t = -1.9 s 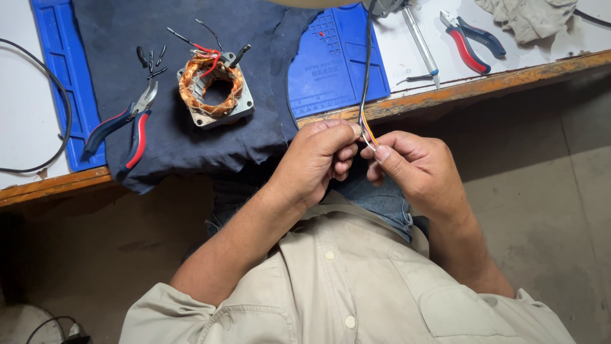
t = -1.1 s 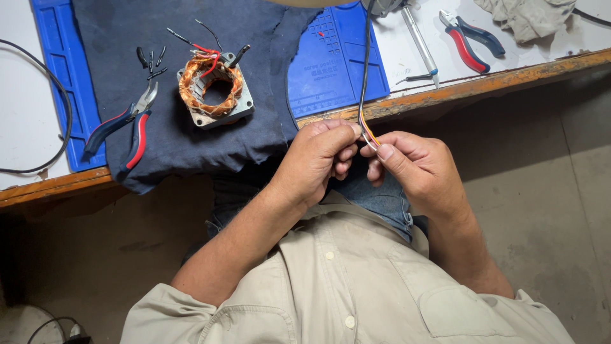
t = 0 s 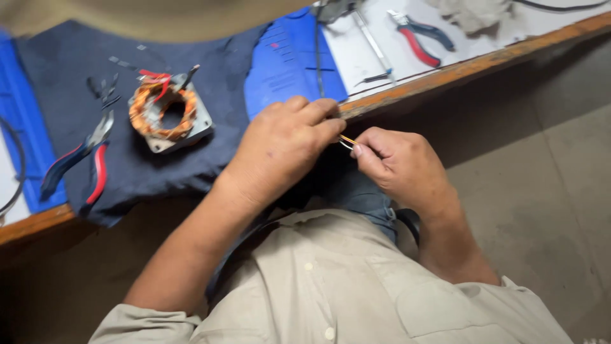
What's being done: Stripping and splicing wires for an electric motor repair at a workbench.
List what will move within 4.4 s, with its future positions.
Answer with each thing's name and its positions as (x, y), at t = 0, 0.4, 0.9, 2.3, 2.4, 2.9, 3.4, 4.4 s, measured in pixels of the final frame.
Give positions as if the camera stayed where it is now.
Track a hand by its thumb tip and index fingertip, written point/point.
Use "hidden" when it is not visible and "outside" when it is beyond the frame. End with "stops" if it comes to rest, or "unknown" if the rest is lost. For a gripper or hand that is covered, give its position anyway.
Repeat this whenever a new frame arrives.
black cable with coloured wire ends: (320, 86) (302, 63) (297, 64) (297, 70) (296, 71) (298, 72) (296, 64) (300, 68)
red and blue diagonal cutters: (417, 35) (417, 35) (423, 88) (368, 119) (364, 119) (363, 120) (438, 28) (437, 36)
left hand: (329, 136)/(341, 124) (340, 105)/(335, 104) (337, 97)/(343, 93) (337, 109)/(346, 107) (338, 111)/(346, 107) (335, 112)/(345, 109) (324, 110)/(343, 95) (329, 115)/(339, 113)
right hand: (359, 149)/(360, 158) (428, 45)/(448, 13) (426, 92)/(408, 78) (358, 130)/(372, 87) (354, 131)/(366, 85) (343, 124)/(360, 121) (427, 34)/(444, 12) (350, 109)/(349, 105)

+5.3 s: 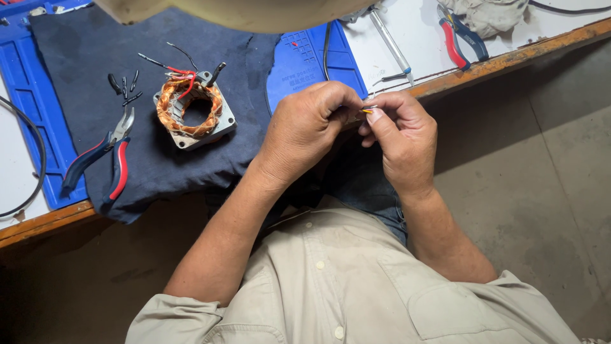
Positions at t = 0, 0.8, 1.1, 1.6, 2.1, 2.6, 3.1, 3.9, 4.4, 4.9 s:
black cable with coloured wire ends: (326, 69) (330, 75) (330, 74) (328, 75) (323, 77) (320, 73) (318, 73) (316, 70) (317, 69) (315, 60)
left hand: (352, 110)/(360, 107) (353, 113)/(355, 123) (352, 115)/(354, 120) (351, 112)/(353, 115) (343, 110)/(345, 119) (345, 108)/(348, 114) (345, 106)/(348, 113) (350, 107)/(349, 99) (364, 114)/(362, 99) (345, 92)/(343, 97)
right hand: (370, 107)/(368, 104) (370, 114)/(366, 110) (370, 115)/(368, 111) (371, 108)/(371, 107) (370, 109)/(373, 110) (382, 104)/(373, 107) (374, 111)/(369, 104) (369, 121)/(361, 111) (367, 104)/(368, 96) (365, 111)/(365, 111)

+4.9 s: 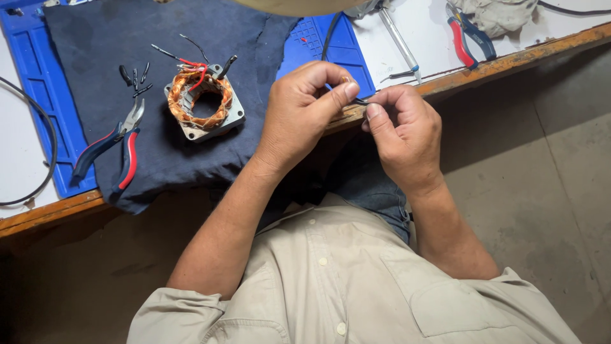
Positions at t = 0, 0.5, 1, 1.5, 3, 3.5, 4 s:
black cable with coloured wire ends: (324, 54) (324, 47) (330, 50) (335, 59) (331, 61) (329, 59) (330, 56)
red and blue diagonal cutters: (467, 34) (467, 34) (467, 34) (467, 34) (382, 123) (431, 101) (464, 19)
left hand: (353, 87)/(351, 91) (344, 73)/(340, 82) (355, 89)/(358, 87) (362, 102)/(367, 98) (364, 100)/(366, 93) (360, 99)/(365, 94) (366, 91)/(369, 91)
right hand: (372, 106)/(372, 106) (364, 109)/(365, 112) (363, 107)/(357, 111) (449, 62)/(459, 51) (369, 130)/(372, 117) (415, 90)/(420, 106) (449, 24)/outside

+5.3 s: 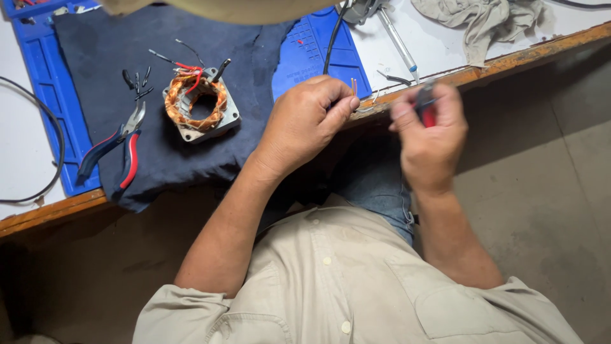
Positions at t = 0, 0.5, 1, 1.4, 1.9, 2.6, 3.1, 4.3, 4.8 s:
black cable with coloured wire ends: (327, 63) (348, 56) (324, 71) (325, 79) (323, 84) (331, 84) (335, 84) (336, 83) (336, 88)
red and blue diagonal cutters: (427, 108) (411, 113) (404, 105) (403, 107) (399, 109) (405, 116) (411, 120) (389, 135) (377, 230)
red and blue bent-nose pliers: (121, 142) (121, 142) (121, 142) (121, 141) (176, 242) (350, 162) (351, 153) (353, 162) (351, 165)
left hand: (353, 99)/(353, 102) (375, 113)/(369, 110) (291, 143)/(283, 144) (138, 152)/(105, 139) (167, 272)/(176, 267) (348, 173)/(346, 185) (353, 155)/(342, 178) (354, 151)/(351, 177) (351, 150)/(359, 150)
right hand: (397, 98)/(406, 96) (376, 103)/(398, 94) (373, 98)/(389, 93) (373, 106)/(390, 97) (369, 114)/(384, 100) (377, 121)/(398, 105) (383, 123)/(405, 109) (391, 139)/(392, 106) (361, 246)/(357, 223)

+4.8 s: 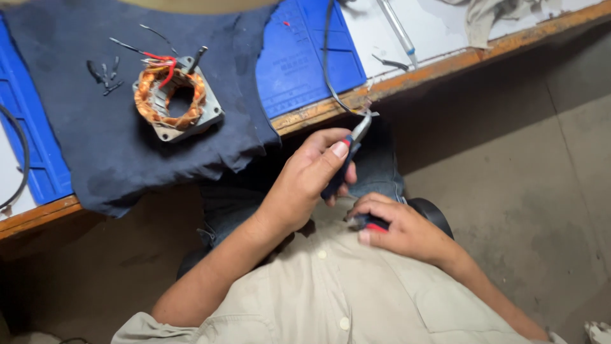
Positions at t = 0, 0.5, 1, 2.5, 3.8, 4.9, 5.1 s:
red and blue diagonal cutters: (372, 224) (398, 132) (384, 115) (515, 53) (418, 112) (384, 113) (387, 114)
red and blue bent-nose pliers: (344, 158) (347, 158) (346, 155) (335, 164) (334, 165) (319, 164) (322, 165)
left hand: (344, 144)/(352, 142) (350, 148)/(367, 164) (349, 142)/(366, 159) (339, 155)/(350, 171) (339, 156)/(348, 173) (329, 170)/(343, 171) (332, 176)/(344, 160)
right hand: (356, 241)/(351, 217) (410, 135)/(395, 100) (397, 121)/(392, 80) (498, 39)/(497, 30) (384, 119)/(393, 99) (356, 125)/(361, 110) (359, 127)/(365, 108)

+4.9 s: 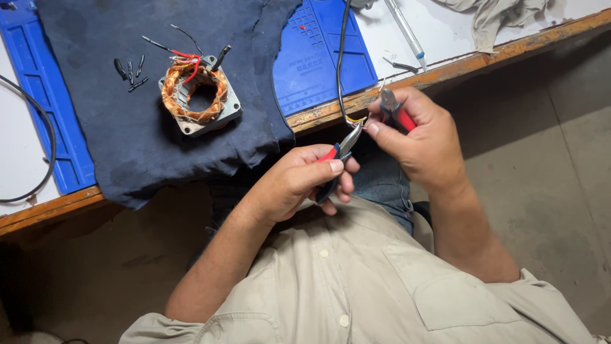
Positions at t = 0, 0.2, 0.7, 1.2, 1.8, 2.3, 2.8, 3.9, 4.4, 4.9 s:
black cable with coloured wire ends: (339, 80) (341, 82) (344, 85) (344, 86) (345, 86) (345, 87) (347, 87) (350, 81) (352, 74) (361, 74)
red and blue diagonal cutters: (395, 113) (398, 114) (399, 117) (399, 115) (396, 118) (395, 118) (396, 121) (417, 124) (402, 128) (401, 122)
red and blue bent-nose pliers: (334, 159) (337, 160) (337, 173) (332, 159) (334, 164) (334, 163) (338, 160) (353, 157) (366, 160) (368, 163)
left hand: (342, 166)/(355, 168) (345, 172)/(356, 158) (346, 185)/(354, 165) (342, 170)/(347, 148) (345, 175)/(348, 152) (343, 173)/(347, 153) (345, 170)/(349, 152) (362, 159)/(368, 173) (370, 151)/(384, 166) (370, 154)/(383, 170)
right hand: (369, 124)/(373, 110) (371, 126)/(377, 108) (372, 127)/(379, 110) (372, 127)/(379, 111) (369, 129)/(376, 112) (369, 130)/(374, 112) (371, 130)/(377, 111) (393, 122)/(395, 108) (422, 131)/(410, 95) (416, 111)/(398, 93)

